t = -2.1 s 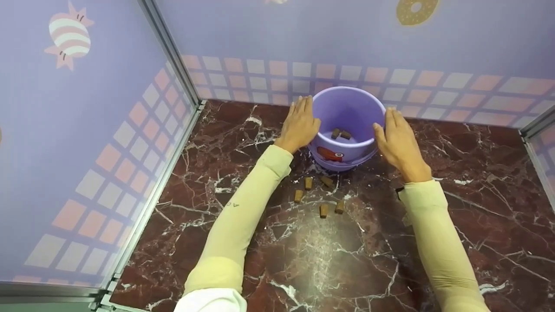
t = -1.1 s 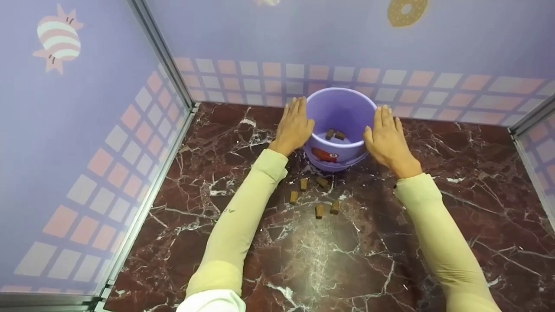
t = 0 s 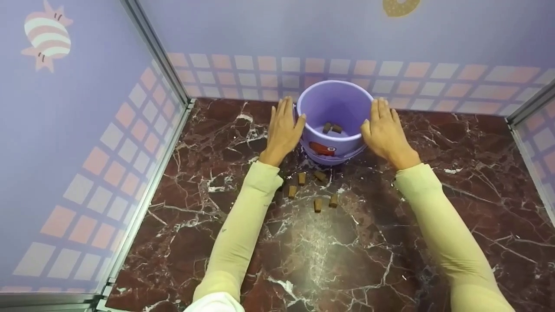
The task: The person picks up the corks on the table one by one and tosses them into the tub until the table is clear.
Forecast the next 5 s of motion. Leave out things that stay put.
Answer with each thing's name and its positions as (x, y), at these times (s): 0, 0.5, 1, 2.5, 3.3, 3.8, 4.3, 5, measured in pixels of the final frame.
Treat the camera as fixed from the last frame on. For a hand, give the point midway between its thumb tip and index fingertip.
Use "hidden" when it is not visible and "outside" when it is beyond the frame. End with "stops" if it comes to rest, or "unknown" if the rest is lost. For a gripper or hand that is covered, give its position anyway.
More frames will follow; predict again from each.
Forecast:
small brown cork: (292, 191) (292, 191) (292, 191) (297, 193) (299, 194) (303, 196) (310, 195) (310, 195)
left hand: (294, 102) (288, 112) (290, 137) (294, 189) (299, 191) (298, 191) (303, 192) (307, 191)

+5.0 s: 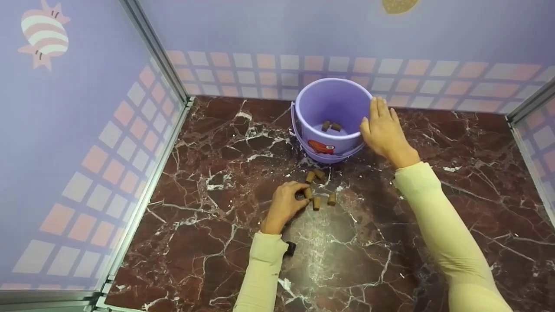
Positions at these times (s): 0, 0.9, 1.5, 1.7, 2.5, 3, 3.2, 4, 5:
small brown cork: (308, 193) (303, 183) (303, 174) (302, 171) (302, 157) (302, 147) (305, 141) (318, 124) (325, 117)
left hand: (305, 190) (299, 180) (299, 171) (298, 168) (298, 154) (298, 144) (300, 138) (314, 122) (320, 114)

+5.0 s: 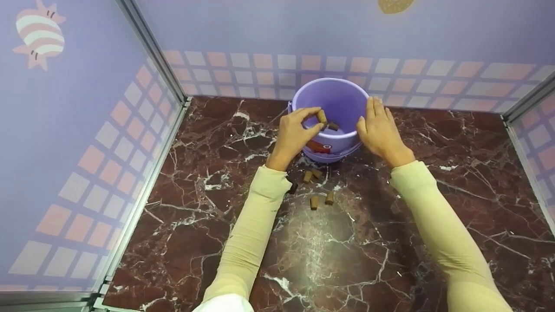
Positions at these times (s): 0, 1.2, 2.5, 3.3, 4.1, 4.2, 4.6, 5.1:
left hand: (318, 114) (319, 113) (310, 135) (301, 158) (304, 170) stops

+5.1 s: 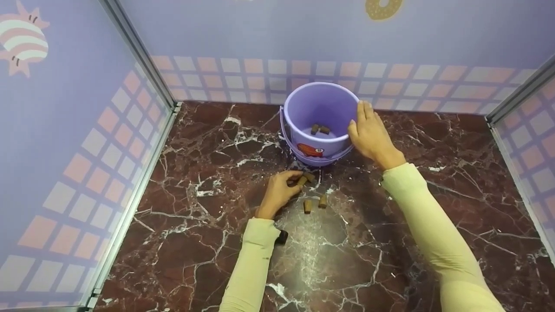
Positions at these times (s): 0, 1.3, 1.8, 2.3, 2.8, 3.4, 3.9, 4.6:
small brown cork: (302, 180) (302, 185) (300, 187) (300, 187) (300, 188) (298, 185) (297, 175) (295, 160)
left hand: (298, 176) (302, 182) (298, 185) (302, 184) (301, 185) (299, 182) (297, 172) (295, 155)

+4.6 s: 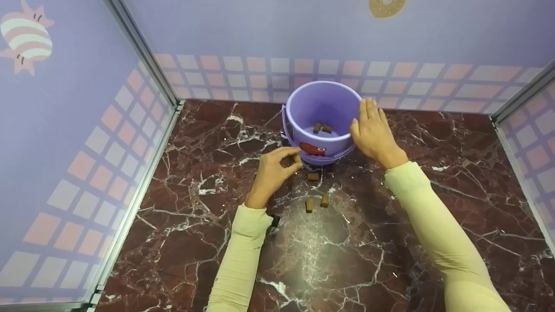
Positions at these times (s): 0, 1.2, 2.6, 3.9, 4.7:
small brown cork: (297, 159) (300, 138) (307, 123) hidden hidden
left hand: (297, 153) (300, 133) (307, 118) (312, 112) (310, 121)

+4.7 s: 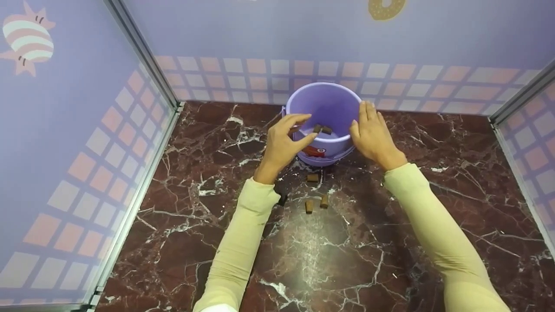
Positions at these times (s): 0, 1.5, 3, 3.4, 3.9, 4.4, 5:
left hand: (310, 122) (302, 169) (306, 195) (308, 198) stops

